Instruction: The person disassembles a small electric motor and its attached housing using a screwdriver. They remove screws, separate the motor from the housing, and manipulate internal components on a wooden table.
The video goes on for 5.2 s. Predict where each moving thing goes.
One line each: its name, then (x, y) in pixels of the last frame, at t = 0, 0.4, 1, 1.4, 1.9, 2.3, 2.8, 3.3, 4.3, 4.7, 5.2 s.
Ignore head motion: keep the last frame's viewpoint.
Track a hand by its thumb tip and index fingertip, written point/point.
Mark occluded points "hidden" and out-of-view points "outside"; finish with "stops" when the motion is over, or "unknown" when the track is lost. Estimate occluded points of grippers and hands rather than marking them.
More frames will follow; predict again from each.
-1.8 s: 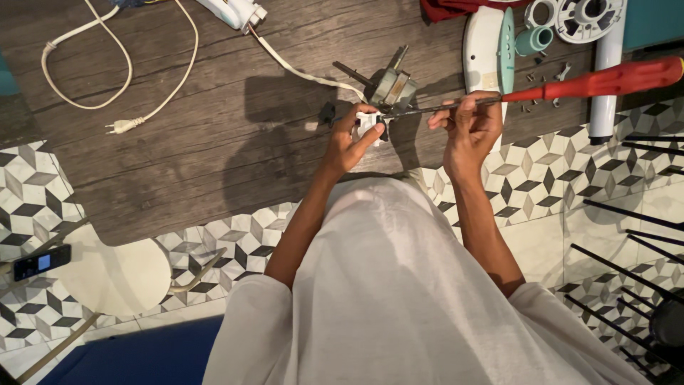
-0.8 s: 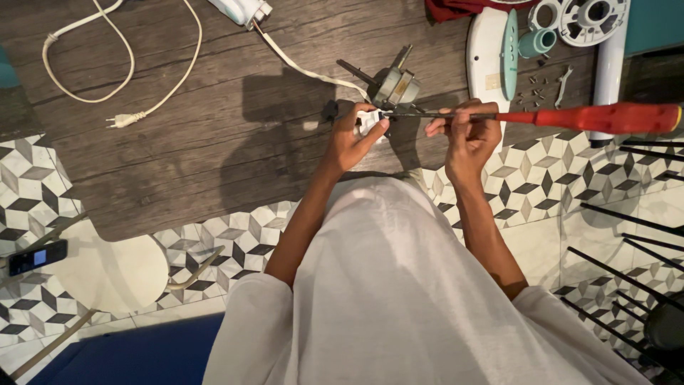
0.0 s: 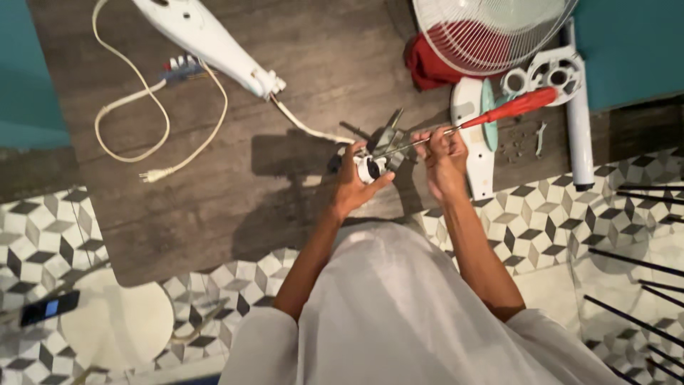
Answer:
red-handled screwdriver: (464, 125) (463, 106) (467, 110) (468, 118) (463, 125) (495, 118) (420, 160) (415, 175) (438, 185) (417, 188) (410, 177)
white plastic gearbox housing: (364, 169) (363, 163) (361, 158) (362, 156) (363, 157) (354, 158) (344, 154) (347, 145) (371, 103) (368, 103) (351, 93)
black gearbox cover: (373, 168) (371, 161) (370, 156) (371, 153) (373, 155) (359, 155) (348, 150) (346, 143) (369, 102) (370, 104) (352, 95)
left hand: (388, 176)/(363, 144) (385, 164)/(357, 146) (384, 157)/(354, 141) (384, 154)/(353, 137) (385, 154)/(354, 136) (374, 157)/(353, 145) (365, 151)/(346, 141) (360, 141)/(347, 133) (382, 106)/(374, 88) (383, 108)/(380, 83) (366, 98)/(360, 75)
right hand: (438, 134)/(436, 136) (429, 117)/(429, 121) (430, 119)/(431, 121) (435, 119)/(435, 129) (437, 124)/(437, 134) (460, 127)/(451, 118) (418, 154)/(428, 110) (411, 188)/(420, 144) (438, 230)/(444, 191) (428, 224)/(427, 196) (423, 212)/(421, 182)

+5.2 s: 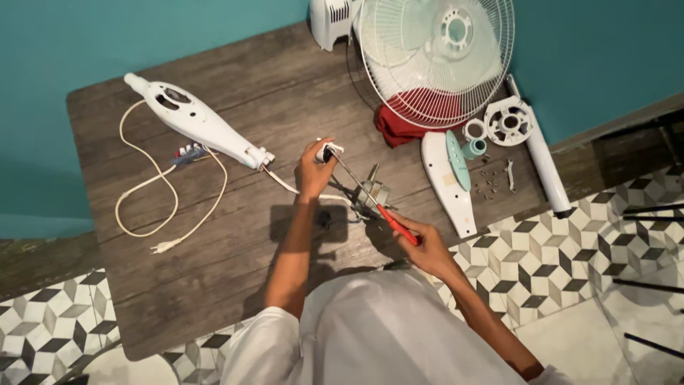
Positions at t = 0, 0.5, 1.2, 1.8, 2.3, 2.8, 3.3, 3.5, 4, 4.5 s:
red-handled screwdriver: (379, 207) (370, 165) (365, 160) (358, 158) (364, 168) (363, 160) (368, 165) (368, 161) (376, 157) (380, 163)
white plastic gearbox housing: (326, 153) (294, 141) (288, 143) (285, 144) (291, 158) (290, 160) (292, 161) (293, 159) (299, 155) (303, 156)
black gearbox cover: (327, 154) (296, 142) (292, 144) (289, 144) (294, 158) (293, 161) (296, 161) (297, 159) (303, 154) (306, 155)
left hand: (338, 155)/(331, 139) (304, 144)/(298, 126) (300, 145)/(293, 127) (296, 146)/(287, 129) (302, 159)/(293, 143) (302, 161)/(290, 147) (303, 160)/(292, 146) (305, 158)/(291, 145) (308, 151)/(300, 138) (309, 154)/(305, 141)
right hand: (397, 237)/(390, 211) (399, 186)/(378, 165) (392, 180)/(385, 161) (402, 161)/(382, 160) (400, 168)/(397, 181) (407, 164)/(401, 158) (411, 155)/(402, 166) (409, 166)/(404, 161) (419, 162)/(414, 154) (419, 168)/(413, 161)

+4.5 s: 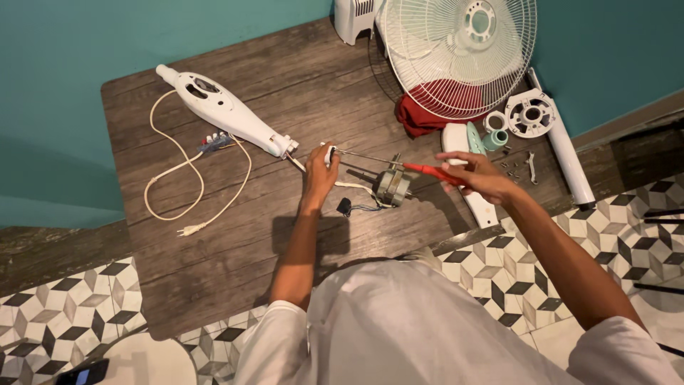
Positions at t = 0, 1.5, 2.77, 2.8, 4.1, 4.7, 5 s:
red-handled screwdriver: (406, 165) (370, 161) (393, 191) (392, 191) (380, 190) (387, 192) (386, 193)
white plastic gearbox housing: (329, 156) (329, 182) (317, 181) (317, 181) (309, 174) (308, 169) (306, 167)
black gearbox cover: (332, 155) (332, 183) (321, 180) (322, 180) (312, 173) (312, 169) (311, 168)
left hand: (336, 153)/(332, 141) (332, 179)/(330, 174) (329, 191)/(321, 168) (329, 191)/(321, 168) (319, 184)/(311, 162) (320, 175)/(309, 159) (318, 174)/(309, 158)
right hand: (447, 171)/(439, 164) (386, 191)/(375, 186) (428, 201)/(421, 186) (427, 201)/(421, 186) (415, 201)/(409, 187) (422, 197)/(415, 197) (419, 198)/(412, 198)

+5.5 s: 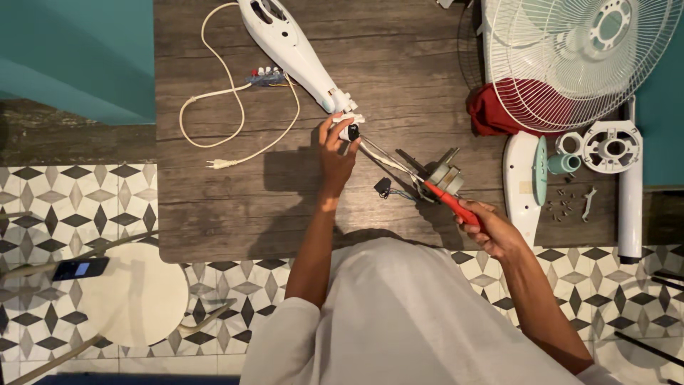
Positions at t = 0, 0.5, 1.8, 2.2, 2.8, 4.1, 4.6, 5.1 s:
red-handled screwdriver: (427, 184) (434, 180) (440, 168) (437, 170) (431, 164) (431, 156) (429, 119) (411, 125)
white plastic gearbox housing: (348, 129) (353, 133) (357, 144) (354, 150) (351, 151) (342, 148) (339, 148) (353, 161)
black gearbox cover: (353, 133) (357, 135) (362, 144) (360, 149) (358, 152) (350, 148) (344, 145) (358, 155)
left hand: (360, 140)/(354, 121) (362, 143)/(357, 121) (367, 154)/(361, 129) (364, 161)/(360, 135) (360, 166)/(358, 141) (354, 160)/(344, 137) (349, 157)/(340, 136) (362, 167)/(358, 147)
right hand: (464, 202)/(458, 207) (468, 205)/(464, 191) (488, 182)/(485, 168) (488, 169)/(481, 170) (481, 172)/(476, 159) (482, 173)/(478, 162) (460, 144)/(465, 131) (435, 150)/(441, 136)

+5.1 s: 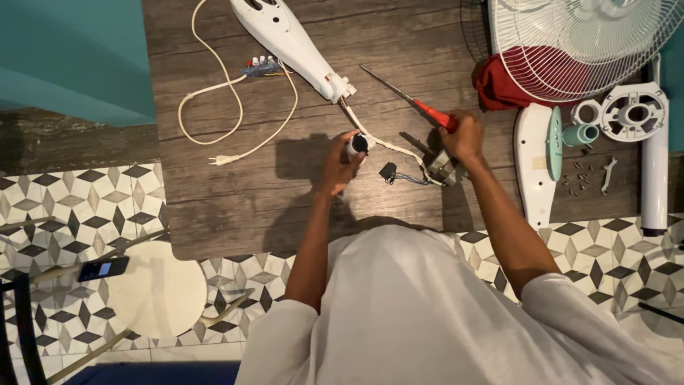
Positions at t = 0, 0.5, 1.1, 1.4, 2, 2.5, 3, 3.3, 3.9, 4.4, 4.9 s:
red-handled screwdriver: (417, 103) (427, 86) stops
white plastic gearbox housing: (356, 147) (381, 150) (381, 153) (379, 152) (362, 161) (355, 160) (361, 164) stops
black gearbox cover: (360, 142) (388, 145) (390, 151) (388, 152) (398, 169) (402, 197) (404, 201) (409, 202) (411, 198) (415, 199) (429, 197)
left hand: (365, 155)/(360, 134) (389, 157)/(383, 133) (387, 164)/(387, 134) (384, 165)/(386, 134) (362, 171)/(365, 149) (383, 181)/(380, 166) (404, 206)/(403, 190) (403, 199)/(407, 192) (405, 196)/(407, 190) (405, 201)/(408, 198) (421, 205)/(426, 197)
right hand: (443, 130)/(449, 115) (393, 170)/(393, 135) (393, 161)/(394, 142) (387, 165)/(392, 144) (404, 175)/(399, 168) (407, 208)/(403, 195) (412, 210)/(407, 201) (416, 207)/(413, 200) (421, 205)/(418, 200) (426, 206)/(427, 199) (439, 205)/(443, 201)

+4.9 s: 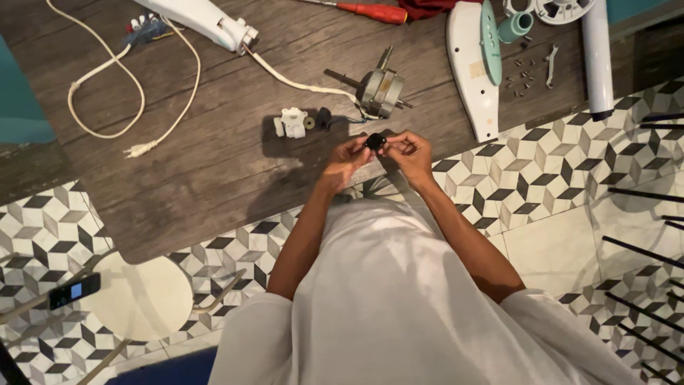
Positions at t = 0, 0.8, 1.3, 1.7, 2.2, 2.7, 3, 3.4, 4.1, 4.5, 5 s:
black gearbox cover: (375, 141) (431, 113) (477, 102) (520, 86) (541, 82) (541, 82) (553, 73) (528, 77) (561, 60) stops
left hand: (370, 151)/(374, 141) (423, 113)/(425, 109) (467, 103)/(468, 104) (513, 86)/(509, 90) (529, 80)/(524, 79) (514, 83)/(511, 89) (523, 82)/(517, 83) (514, 81)/(518, 69) (496, 97)/(486, 102) (359, 122)/(337, 115) (302, 121)/(288, 116)
right hand: (387, 148)/(389, 143) (434, 127)/(437, 123) (525, 88)/(525, 86) (547, 93)/(545, 71) (538, 84)/(541, 72) (544, 79)/(551, 67) (547, 76)/(551, 68) (532, 79)/(535, 71) (540, 86)/(539, 76) (464, 98)/(458, 92) (342, 133)/(333, 123)

